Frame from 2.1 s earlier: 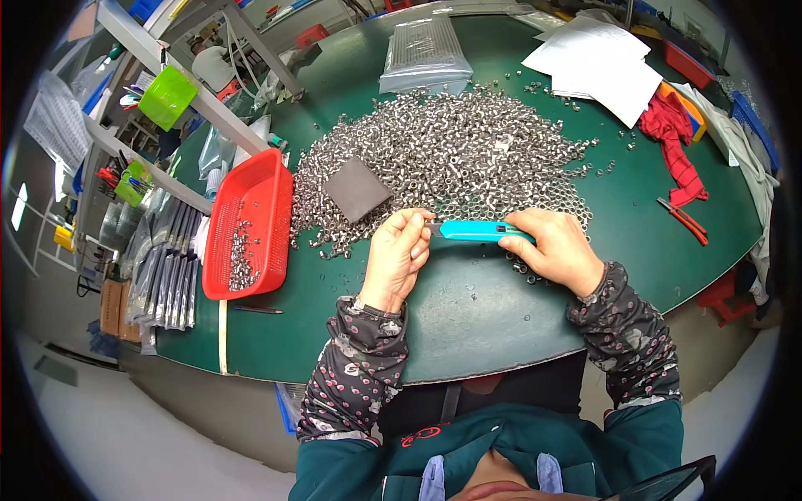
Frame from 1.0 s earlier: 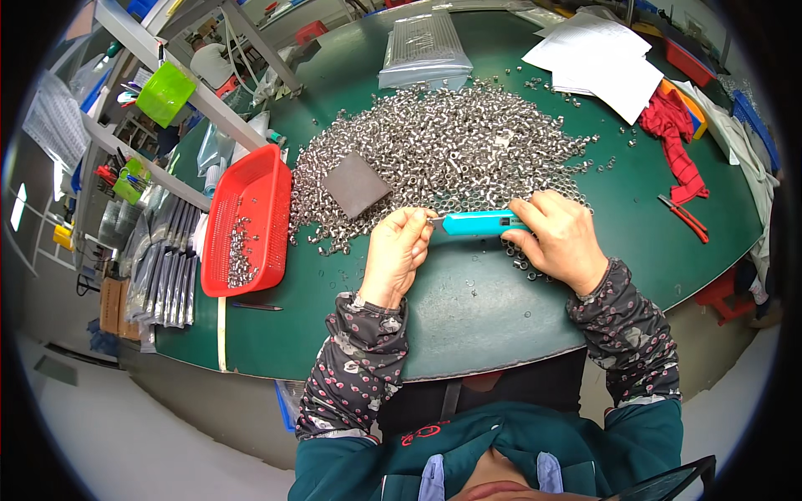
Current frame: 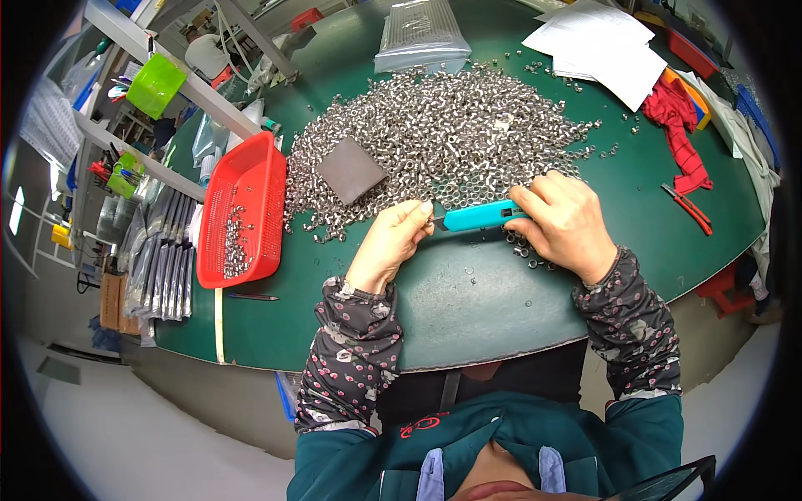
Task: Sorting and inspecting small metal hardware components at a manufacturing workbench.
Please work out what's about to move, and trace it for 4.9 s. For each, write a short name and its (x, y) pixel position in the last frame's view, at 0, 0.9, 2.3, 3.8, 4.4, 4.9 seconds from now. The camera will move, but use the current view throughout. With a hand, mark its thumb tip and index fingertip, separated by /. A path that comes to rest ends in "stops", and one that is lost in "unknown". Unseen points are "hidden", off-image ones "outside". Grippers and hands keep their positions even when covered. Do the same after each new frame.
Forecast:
teal utility knife: (481, 215) (484, 209) (483, 207) (483, 212) (484, 216) (492, 194)
small metal ring part: (430, 218) (427, 202) (430, 204) (427, 208) (428, 208) (423, 203)
left hand: (427, 202)/(431, 224) (417, 199)/(421, 191) (421, 203)/(427, 197) (416, 196)/(427, 210) (416, 194)/(425, 211) (411, 191)/(425, 212)

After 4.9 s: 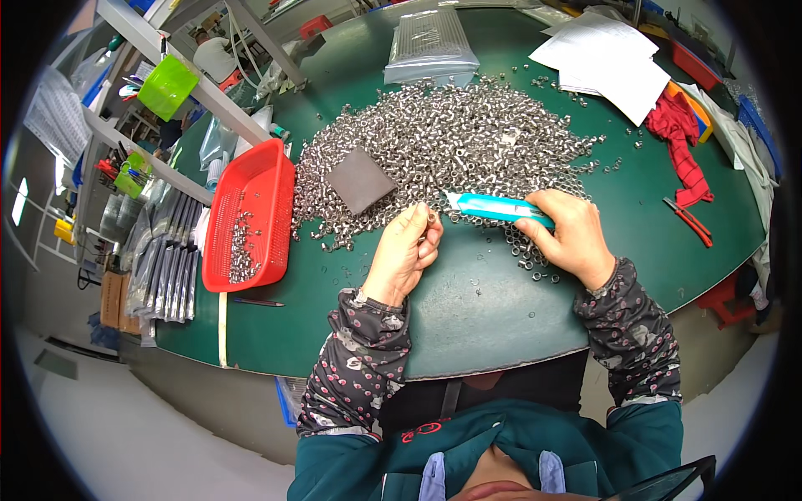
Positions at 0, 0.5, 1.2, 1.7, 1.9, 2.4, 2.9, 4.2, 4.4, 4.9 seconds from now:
teal utility knife: (499, 208) (510, 192) (493, 218) (461, 289) (448, 316) (440, 311) (433, 305) (446, 316) stops
left hand: (419, 203)/(433, 225) (455, 224)/(438, 226) (248, 194)/(268, 198) (199, 205)/(201, 201) (259, 289)/(244, 273) (304, 315)/(287, 301) (285, 316)/(273, 303) (331, 330)/(310, 313) (341, 346)/(326, 334) (209, 336)/(200, 330)
right hand: (520, 225)/(530, 205) (531, 208)/(542, 191) (521, 229)/(529, 207) (492, 291)/(493, 266) (479, 321)/(480, 297) (476, 308)/(477, 292) (472, 297)/(475, 286) outside (153, 327)/(121, 301) (143, 253)/(134, 248)

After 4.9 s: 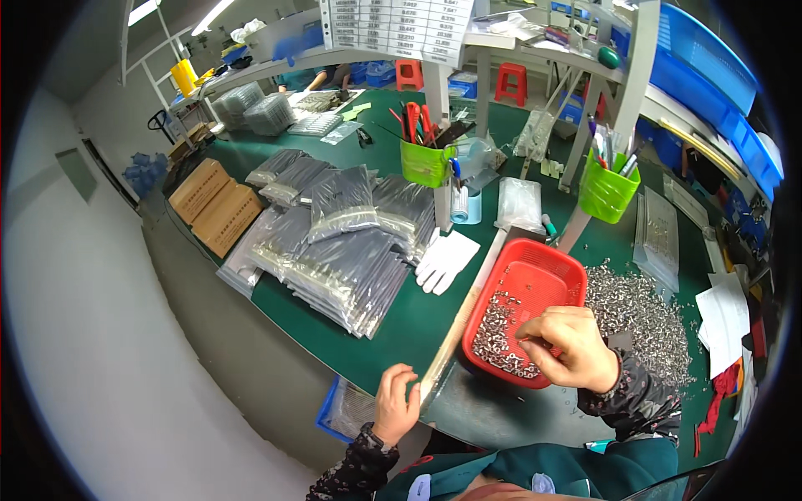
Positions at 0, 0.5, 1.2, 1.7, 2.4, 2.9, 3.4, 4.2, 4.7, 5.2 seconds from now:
left hand: (417, 387)/(413, 378) (409, 379)/(408, 372) (418, 386)/(418, 377) (416, 392)/(417, 382) (413, 396)/(416, 385) (412, 398)/(414, 387) (399, 392)/(401, 385) (390, 390)/(390, 386) (397, 394)/(396, 385) (401, 394)/(405, 384)
right hand: (527, 348)/(525, 339) (500, 231)/(498, 222) (450, 135)/(455, 128) (459, 117)/(453, 115) (449, 129)/(446, 129) (484, 171)/(479, 157) (609, 218)/(607, 206) (637, 179)/(641, 172) (630, 163)/(638, 162) (627, 160)/(630, 161)

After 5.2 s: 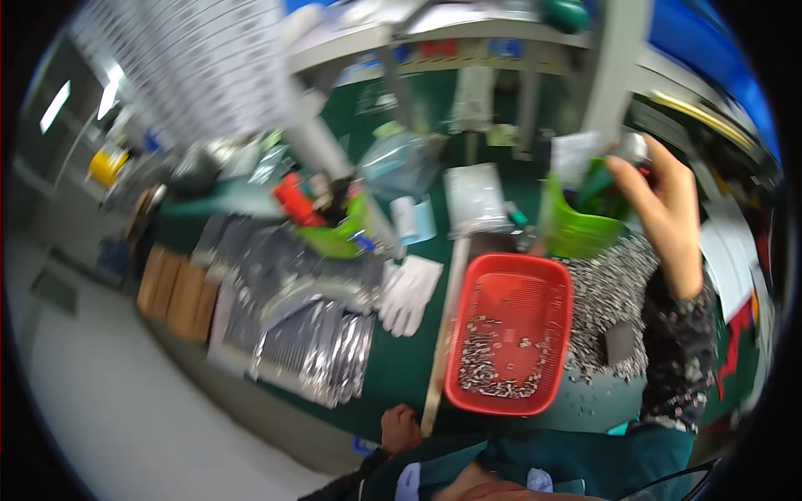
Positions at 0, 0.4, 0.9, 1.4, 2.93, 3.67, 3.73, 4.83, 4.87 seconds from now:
black drill bit: hidden hidden hidden hidden hidden (278, 194) (277, 196) (578, 428) (584, 428)
left hand: (412, 421)/(412, 414) (412, 418)/(412, 411) (375, 391)/(374, 381) (305, 161)/(310, 150) (228, 140)/(232, 143) (229, 175)/(246, 171) (226, 177)/(244, 172) (527, 405)/(538, 389) (537, 406)/(547, 392)
right hand: (608, 163)/(612, 156) (613, 236)/(637, 177) (526, 341)/(526, 328) (500, 349)/(502, 335) (566, 370)/(568, 364) (543, 372)/(548, 366) (541, 372)/(546, 367) (582, 429)/(575, 424) (595, 431)/(586, 426)

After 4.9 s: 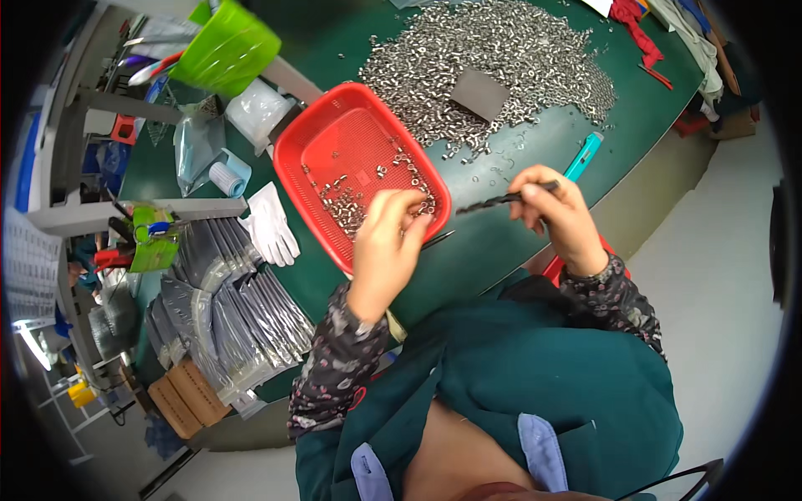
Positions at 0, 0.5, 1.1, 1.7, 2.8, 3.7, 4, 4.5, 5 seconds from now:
black drill bit: (506, 198) (568, 176) (583, 158) (537, 152) (537, 158) (620, 179) (608, 157) (561, 84) (567, 105)
small metal ring part: hidden hidden (500, 139) (467, 159) (477, 162) (476, 212) (486, 225) (517, 126) (509, 124)
left hand: (427, 216)/(422, 195) (490, 156)/(479, 144) (492, 142)/(492, 135) (449, 161)/(460, 154) (465, 160)/(469, 155) (468, 213)/(475, 200) (477, 225)/(484, 217) (512, 132)/(513, 125) (503, 125)/(508, 119)
right hand: (521, 192)/(509, 194) (583, 196)/(574, 181) (591, 179)/(586, 165) (576, 161)/(572, 145) (561, 171)/(568, 155) (630, 191)/(614, 196) (621, 165)/(613, 180) (576, 99)/(572, 88) (567, 108)/(567, 99)

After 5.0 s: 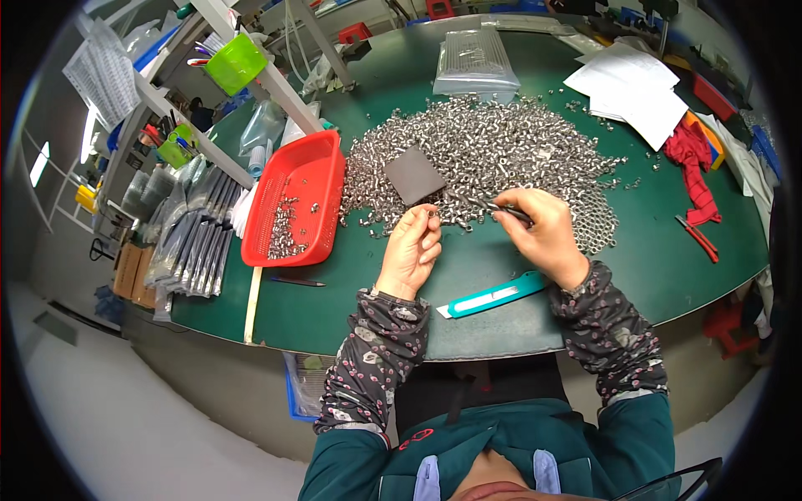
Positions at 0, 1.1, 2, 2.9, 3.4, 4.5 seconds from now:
black drill bit: (501, 209) (477, 231) (478, 228) (475, 231) (472, 233) (471, 238)
left hand: (420, 211)/(431, 208) (435, 222)/(440, 219) unknown
right hand: (500, 214)/(502, 202) (495, 244)/(497, 233) (495, 238)/(498, 229) (490, 239)/(493, 234) (487, 240)/(487, 238) (487, 236)/(480, 257)

